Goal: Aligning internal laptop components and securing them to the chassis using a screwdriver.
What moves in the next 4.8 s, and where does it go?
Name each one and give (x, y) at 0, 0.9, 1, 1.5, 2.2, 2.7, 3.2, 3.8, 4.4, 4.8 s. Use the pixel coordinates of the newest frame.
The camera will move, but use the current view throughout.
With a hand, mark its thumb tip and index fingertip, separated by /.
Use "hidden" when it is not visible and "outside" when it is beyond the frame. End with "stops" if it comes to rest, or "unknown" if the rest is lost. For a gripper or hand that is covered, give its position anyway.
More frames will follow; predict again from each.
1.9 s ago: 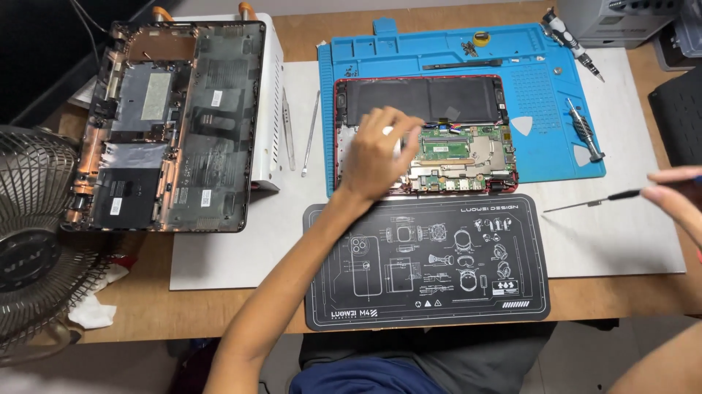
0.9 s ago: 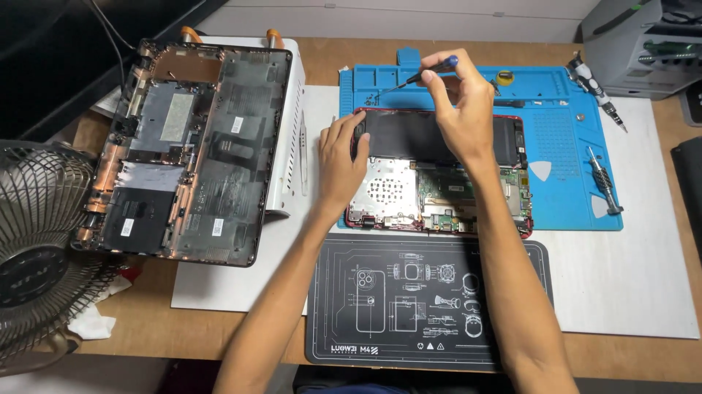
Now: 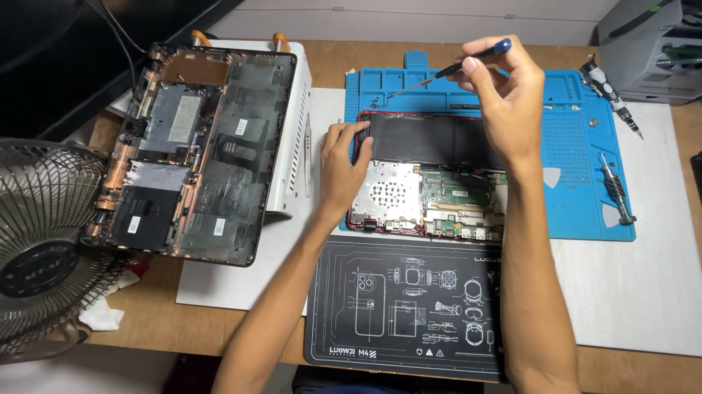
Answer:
black precision screwdriver with blue cap: (450, 70) (425, 100) (425, 102) (427, 101) (425, 102) (427, 102) (432, 97) (436, 95) (427, 102) (429, 99)
left hand: (368, 140)/(368, 124) (382, 146)/(379, 132) (383, 146)/(379, 134) (381, 141)/(381, 141) (382, 139)/(379, 135) (376, 139)/(380, 138) (368, 134)/(373, 133) (379, 142)/(384, 136) (380, 139)/(379, 136) (371, 137)/(375, 137)
right hand: (467, 59)/(466, 53) (437, 91)/(433, 82) (436, 93)/(432, 85) (439, 93)/(434, 85) (438, 95)/(435, 85) (442, 93)/(436, 84) (448, 88)/(446, 79) (451, 84)/(449, 77) (440, 93)/(437, 84) (445, 92)/(442, 82)

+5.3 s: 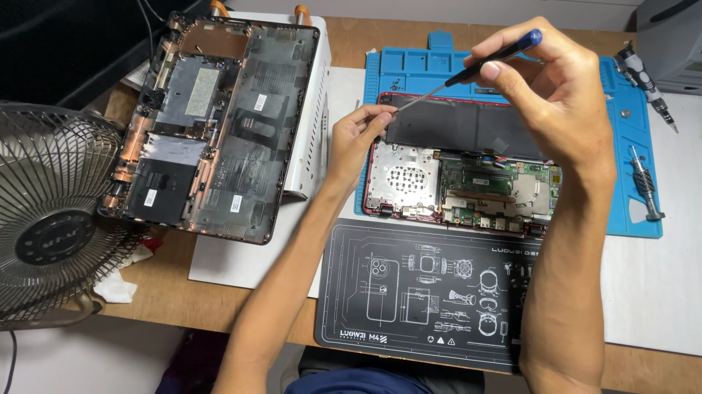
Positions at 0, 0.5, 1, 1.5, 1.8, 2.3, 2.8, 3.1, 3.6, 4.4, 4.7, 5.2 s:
black precision screwdriver with blue cap: (465, 74) (464, 74) (466, 70) (461, 68) (454, 71) (436, 118) (398, 176) (396, 176) (399, 182) (398, 188) stops
left hand: (389, 116)/(395, 110) (386, 114)/(394, 114) (385, 114)/(393, 118) (383, 115)/(392, 118) (380, 116)/(389, 115) (356, 101)/(383, 97) (364, 104)/(387, 102) (363, 103)/(387, 102) (361, 101)/(386, 102) stops
right hand: (483, 65)/(481, 55) (481, 64)/(481, 53) (485, 53)/(484, 47) (477, 51)/(482, 40) (465, 56)/(482, 43) (441, 114)/(440, 100) (400, 181)/(402, 168) (399, 180)/(410, 169) (400, 173)/(415, 161) (408, 186)/(410, 178) (388, 184)/(406, 172) (408, 182)/(409, 178)

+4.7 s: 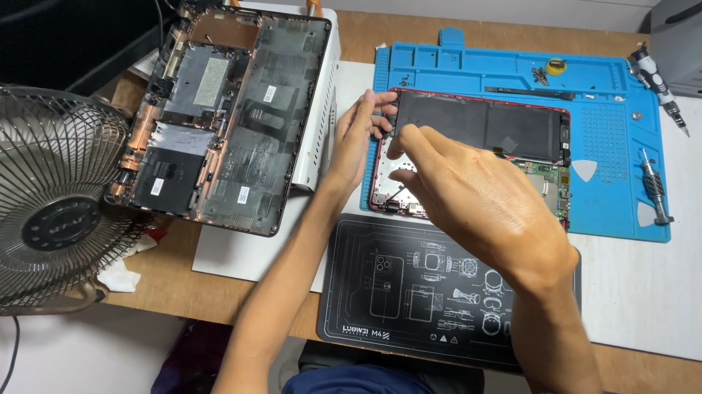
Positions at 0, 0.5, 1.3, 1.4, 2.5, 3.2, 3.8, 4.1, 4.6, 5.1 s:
black precision screwdriver with blue cap: (407, 183) (407, 185) (406, 185) (406, 185) (410, 185) (407, 183) (467, 113) (464, 95) (448, 100) (460, 100)
left hand: (368, 95)/(395, 98) (368, 94)/(395, 97) (366, 93)/(395, 97) (366, 93)/(395, 97) (366, 93)/(394, 97) (367, 93)/(394, 97) (384, 103)/(397, 102) (407, 124)/(410, 116) (416, 132)/(412, 119) (416, 130)/(412, 126)
right hand: (398, 177)/(417, 166) (419, 175)/(420, 171) (396, 173)/(410, 155) (396, 169)/(415, 160) (420, 177)/(426, 175) (404, 176)/(420, 162) (460, 120)/(465, 111) (463, 100)/(466, 92) (445, 105)/(451, 97) (461, 103)/(463, 95)

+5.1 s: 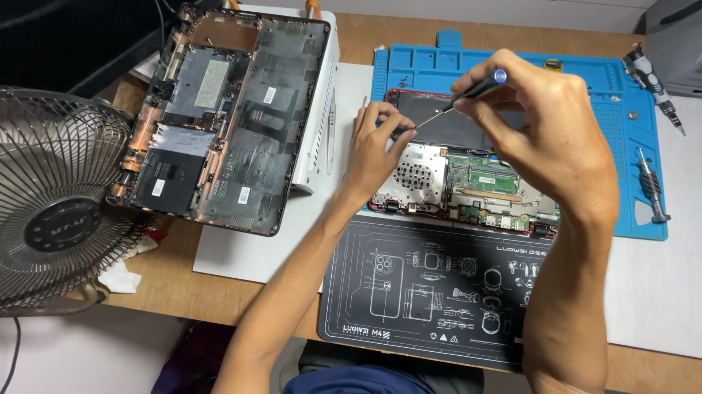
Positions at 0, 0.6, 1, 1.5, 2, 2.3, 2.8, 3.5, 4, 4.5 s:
black precision screwdriver with blue cap: (458, 101) (467, 96) (480, 88) (482, 83) (481, 82) (481, 85) (479, 91) (479, 96) (484, 96) (486, 96)
left hand: (415, 131)/(411, 127) (416, 129)/(414, 128) (407, 122)/(410, 123) (409, 124)/(412, 122) (410, 127)/(413, 125) (413, 128)/(418, 124) (412, 125)/(416, 121) (391, 111)/(399, 112) (408, 140)/(406, 111) (407, 141)/(401, 108)
right hand: (459, 104)/(461, 96) (468, 98)/(472, 88) (488, 86)/(496, 74) (489, 77)/(508, 66) (485, 79)/(502, 68) (485, 82)/(500, 69) (480, 86)/(496, 72) (474, 91)/(491, 76) (480, 90)/(496, 76) (481, 90)/(497, 75)

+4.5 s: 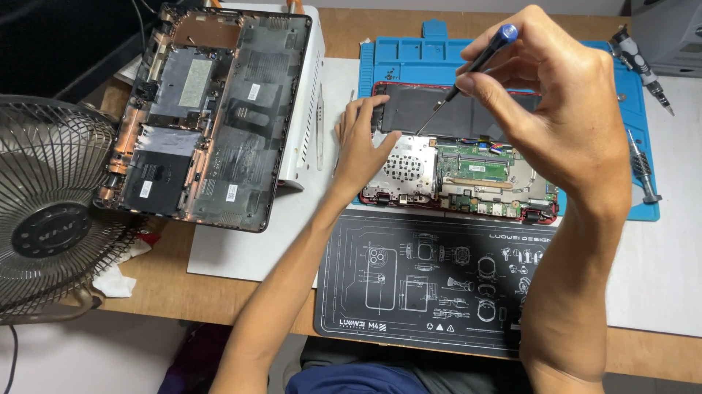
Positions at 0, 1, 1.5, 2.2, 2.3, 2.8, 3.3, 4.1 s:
black precision screwdriver with blue cap: (464, 82) (495, 104) (654, 202) outside outside (657, 257) (595, 205) (527, 188)
left hand: (396, 134)/(388, 101) (399, 137)/(393, 103) (401, 138)/(396, 108) (463, 169)/(465, 158) (498, 199)/(496, 187) (524, 252)/(533, 210) (426, 175)/(425, 160) (425, 183)/(424, 175)
right hand: (459, 76)/(474, 60) (507, 91)/(582, 35) (665, 200)/outside outside outside (687, 255)/outside (632, 214)/(664, 222) (563, 194)/(595, 195)

